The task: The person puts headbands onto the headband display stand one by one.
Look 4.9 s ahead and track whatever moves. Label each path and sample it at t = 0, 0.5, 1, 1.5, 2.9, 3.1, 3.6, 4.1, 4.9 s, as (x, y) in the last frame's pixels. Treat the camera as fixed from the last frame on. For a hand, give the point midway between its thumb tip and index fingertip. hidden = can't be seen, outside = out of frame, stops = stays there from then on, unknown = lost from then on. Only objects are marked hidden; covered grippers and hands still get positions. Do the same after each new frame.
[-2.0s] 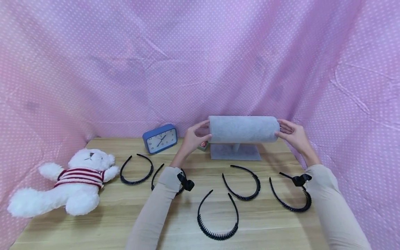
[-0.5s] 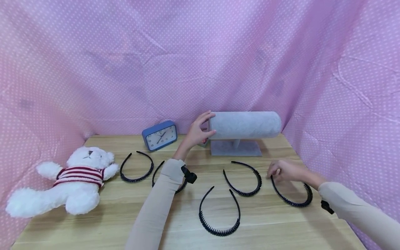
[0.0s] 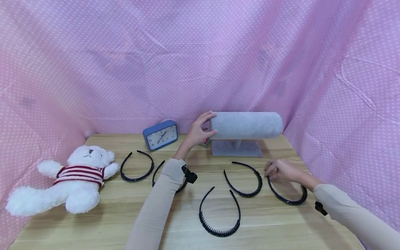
black toothed headband: (300, 202) (298, 201) (297, 200) (287, 189) (275, 130) (274, 126) (268, 118) (264, 116) (264, 116)
right hand: (268, 180) (266, 179) (269, 175) (281, 157) (293, 132) (293, 129) (289, 120) (284, 118) (281, 114)

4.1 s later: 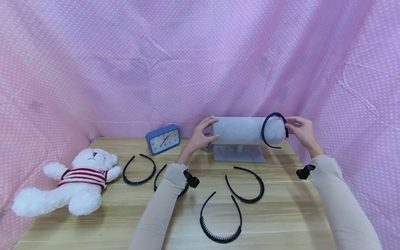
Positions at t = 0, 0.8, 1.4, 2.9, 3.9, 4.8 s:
black toothed headband: (266, 120) (266, 121) (266, 121) (274, 128) (278, 129) (275, 129)
right hand: (286, 123) (282, 118) (275, 117) (276, 121) (273, 129) (275, 132)

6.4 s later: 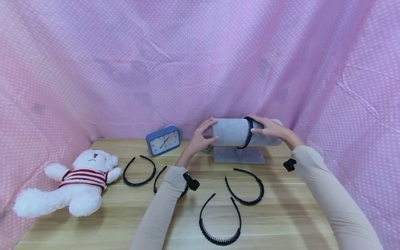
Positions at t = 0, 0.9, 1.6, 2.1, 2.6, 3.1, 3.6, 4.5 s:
black toothed headband: (250, 129) (233, 129) (226, 129) stops
right hand: (249, 123) (232, 125) (225, 127) (225, 127) (232, 143) (245, 171) (254, 192) (261, 200)

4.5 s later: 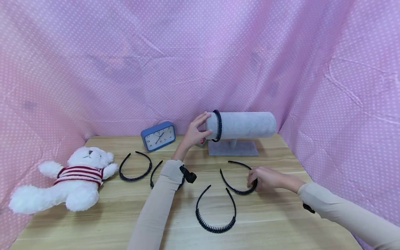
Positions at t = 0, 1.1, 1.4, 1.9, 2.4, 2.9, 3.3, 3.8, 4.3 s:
black toothed headband: (250, 191) (243, 175) (243, 165) (248, 156) (263, 149) (280, 142) (291, 136) (300, 133) (292, 125)
right hand: (254, 190) (245, 177) (244, 167) (250, 157) (263, 150) (281, 143) (293, 138) (302, 134) (294, 126)

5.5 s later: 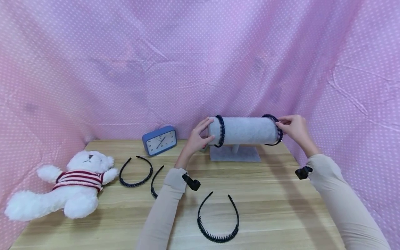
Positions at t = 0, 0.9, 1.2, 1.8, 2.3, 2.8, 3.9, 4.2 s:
black toothed headband: (277, 125) (275, 127) (274, 127) (265, 127) (257, 126) (251, 127) (244, 126) (239, 127)
right hand: (278, 122) (277, 127) (275, 127) (265, 126) (257, 126) (252, 125) (243, 122) (239, 123)

